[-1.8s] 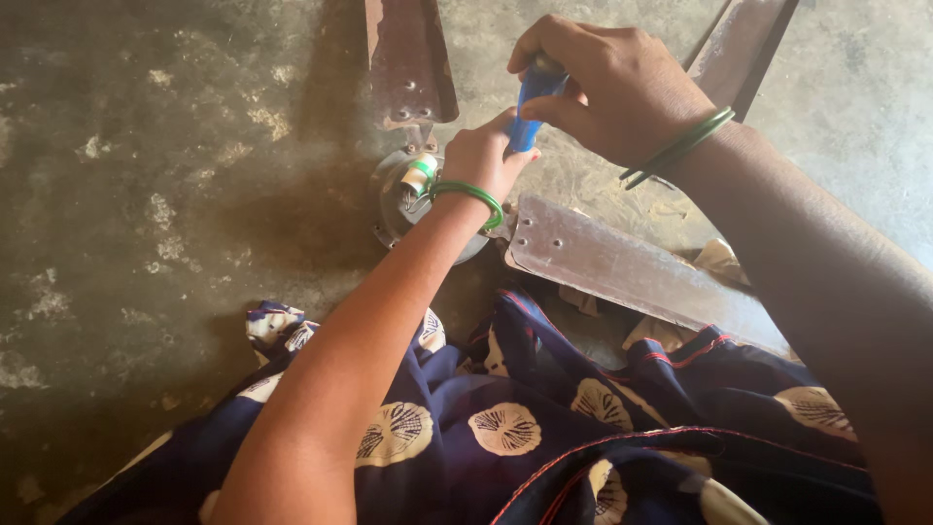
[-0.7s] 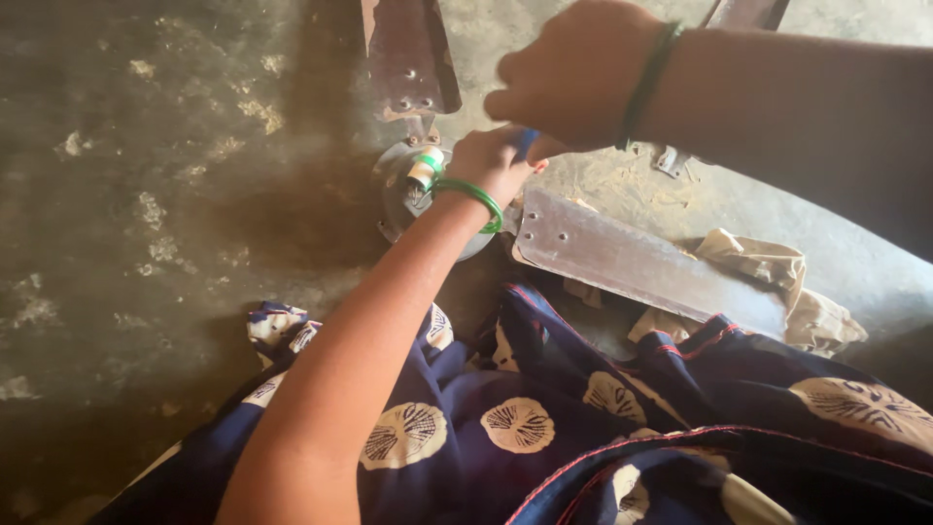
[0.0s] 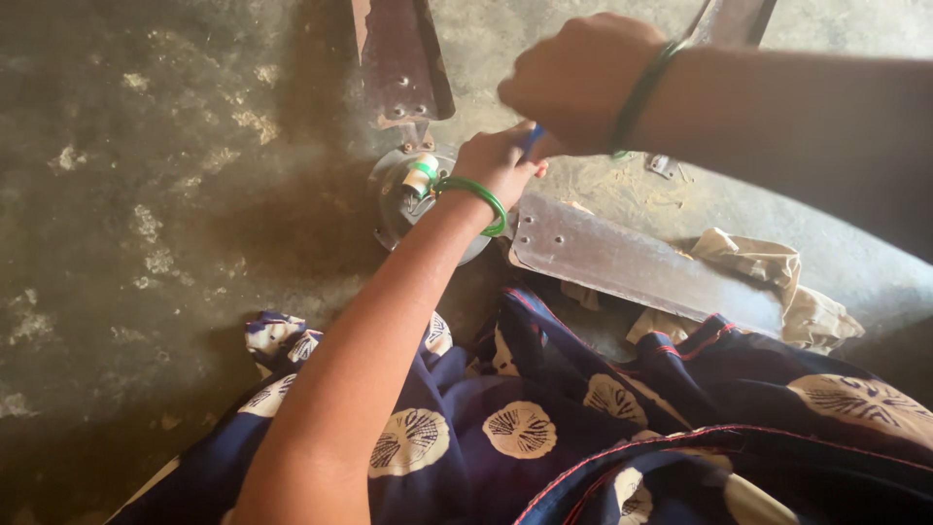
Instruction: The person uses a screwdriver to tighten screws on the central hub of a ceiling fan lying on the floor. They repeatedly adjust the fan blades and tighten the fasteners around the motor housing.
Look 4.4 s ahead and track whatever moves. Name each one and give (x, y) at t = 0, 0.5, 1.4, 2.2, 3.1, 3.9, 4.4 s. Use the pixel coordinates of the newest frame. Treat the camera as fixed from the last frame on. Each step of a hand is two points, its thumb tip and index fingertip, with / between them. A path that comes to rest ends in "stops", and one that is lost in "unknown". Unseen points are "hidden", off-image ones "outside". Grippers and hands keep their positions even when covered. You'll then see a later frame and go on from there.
blue-handled screwdriver: (532, 141) (537, 157) (541, 153) (540, 152) (538, 151) (667, 174) (606, 206)
left hand: (539, 160)/(543, 145) (542, 165)/(539, 166) (546, 161)/(544, 171) (548, 171)/(547, 164) (544, 156)/(549, 164) (506, 185)/(499, 173) (498, 172)/(495, 164)
right hand: (541, 161)/(536, 106) (557, 158)/(538, 138) (554, 164)/(534, 142) (556, 160)/(559, 130) (565, 140)/(565, 124) (691, 194)/(706, 183) (696, 168)/(698, 162)

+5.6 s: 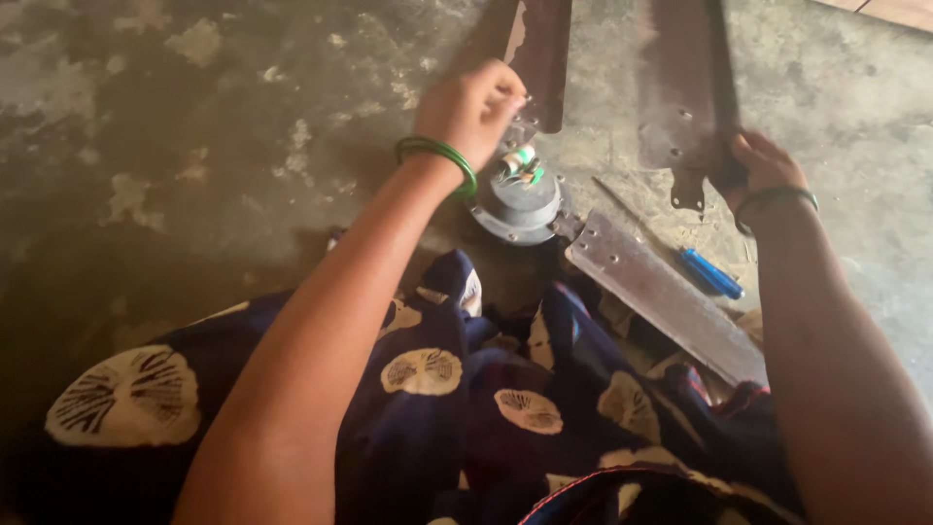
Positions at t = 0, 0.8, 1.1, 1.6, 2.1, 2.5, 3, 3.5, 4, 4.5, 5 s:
brown fan blade with chipped paint: (688, 73) (359, 235) (325, 234) (340, 250) (344, 252) (345, 253) (350, 256) (349, 255) (354, 257) (338, 250) (343, 246)
left hand: (523, 93)/(519, 85) (506, 203)/(484, 180) (451, 192)/(423, 189) (441, 215)/(416, 219) (442, 218)/(418, 220) (442, 219)/(416, 221) (444, 221)/(418, 222) (443, 223)/(418, 223) (432, 222)/(407, 224) (407, 203)/(381, 207) (409, 202)/(387, 205)
right hand: (740, 140)/(731, 129) (532, 178)/(522, 171) (534, 209)/(537, 187) (513, 242)/(516, 229) (522, 245)/(518, 226) (525, 252)/(517, 236) (481, 330)/(464, 308) (487, 355)/(488, 356) (456, 375)/(453, 380) (557, 223)/(558, 217) (595, 197)/(591, 202)

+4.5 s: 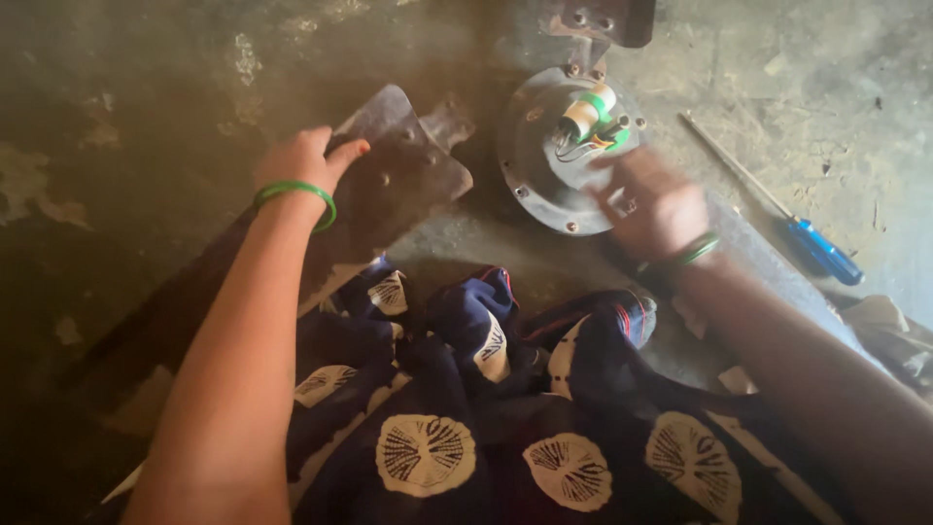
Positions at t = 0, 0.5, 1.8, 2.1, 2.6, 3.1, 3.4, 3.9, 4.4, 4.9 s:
brown fan blade with chipped paint: (262, 262) (276, 239) (313, 241) (313, 241) (313, 241) (313, 241) (313, 241) (313, 241) (291, 250) (300, 262)
ceiling fan motor with two blades: (573, 150) (573, 150) (685, 167) (731, 169) (662, 153) (604, 130) (599, 129) (607, 131) (602, 119) (602, 119)
left hand: (367, 144)/(330, 147) (372, 132)/(342, 136) (634, 197)/(612, 164) (688, 213)/(652, 168) (614, 186)/(591, 162) (553, 165)/(538, 137) (551, 164)/(537, 138) (543, 157)/(526, 137) (360, 149)/(334, 118) (358, 132)/(335, 137)
right hand: (601, 185)/(605, 178) (658, 119)/(647, 120) (716, 149)/(711, 143) (721, 139)/(713, 133) (731, 125)/(718, 117) (677, 84)/(668, 88) (678, 96)/(673, 79) (585, 264)/(575, 215) (568, 249)/(557, 236) (568, 194)/(567, 175)

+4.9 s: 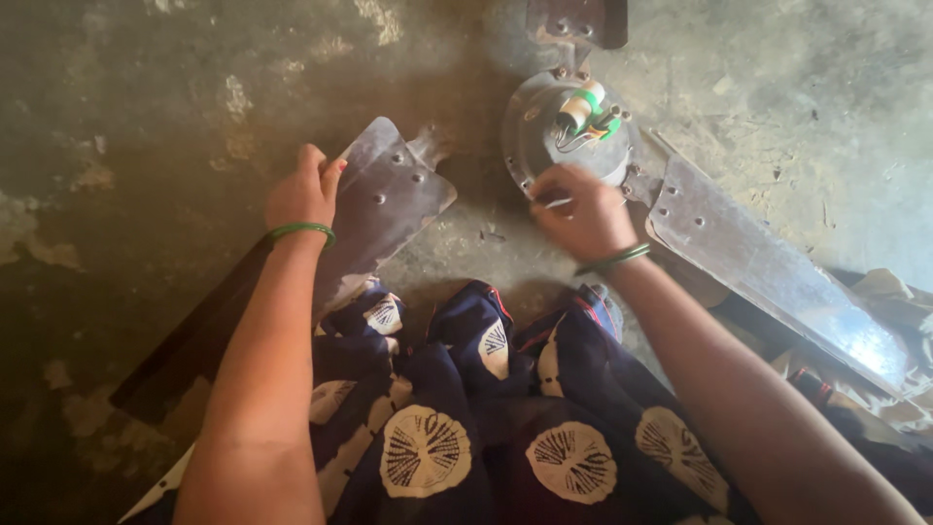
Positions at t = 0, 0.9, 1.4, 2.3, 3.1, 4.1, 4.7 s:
brown fan blade with chipped paint: (284, 284) (308, 257) (303, 259) (299, 260) (298, 258) (289, 261) (288, 258)
small metal screw: (555, 203) (564, 182) (561, 185) (548, 192) (540, 189) (537, 161) (510, 151)
left hand: (340, 161)/(318, 166) (412, 163)/(388, 168) (416, 164)/(390, 171) (416, 164)/(389, 170) (413, 162)/(385, 169) stops
right hand: (540, 210)/(538, 192) (574, 188)/(562, 173) (572, 190)/(562, 174) (559, 197)/(549, 183) (550, 197)/(548, 180) (547, 171)/(539, 151) (519, 151)/(511, 145)

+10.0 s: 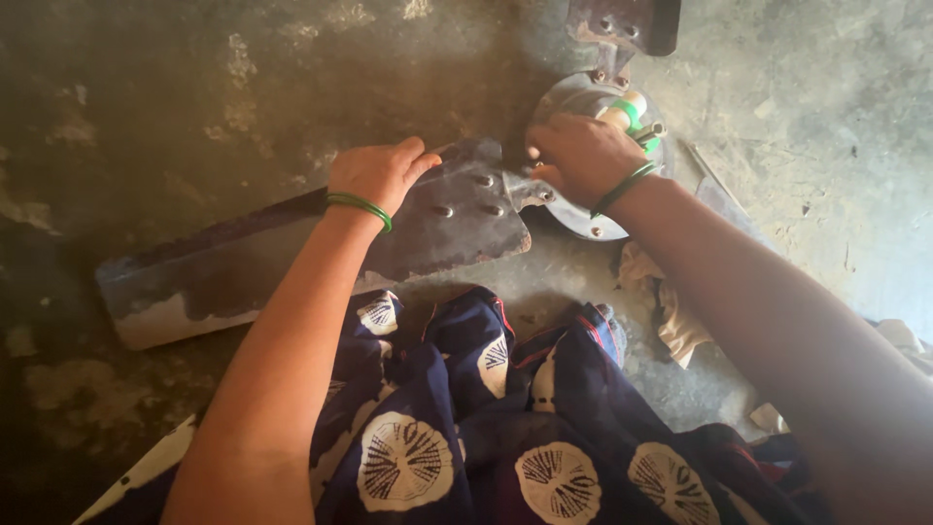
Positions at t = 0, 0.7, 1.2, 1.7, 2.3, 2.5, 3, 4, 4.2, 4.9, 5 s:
brown fan blade with chipped paint: (294, 251) (296, 251) (315, 243) stops
left hand: (437, 159)/(406, 163) (435, 158)/(404, 164) (478, 177)/(453, 117) (513, 233)/(501, 141) (512, 236)/(501, 144) (512, 234)/(503, 142) (512, 236)/(502, 145) (511, 234)/(502, 145) (511, 233)/(504, 145) (507, 227)/(507, 167) (510, 229)/(512, 170)
right hand: (533, 177)/(537, 150) (533, 173)/(538, 153) (533, 172)/(537, 154) (536, 172)/(535, 147) (527, 171)/(535, 149) (525, 171)/(535, 148) (531, 170)/(533, 142) (537, 168)/(532, 148) (551, 223)/(549, 206) (525, 312)/(514, 297) (533, 282)/(526, 271)

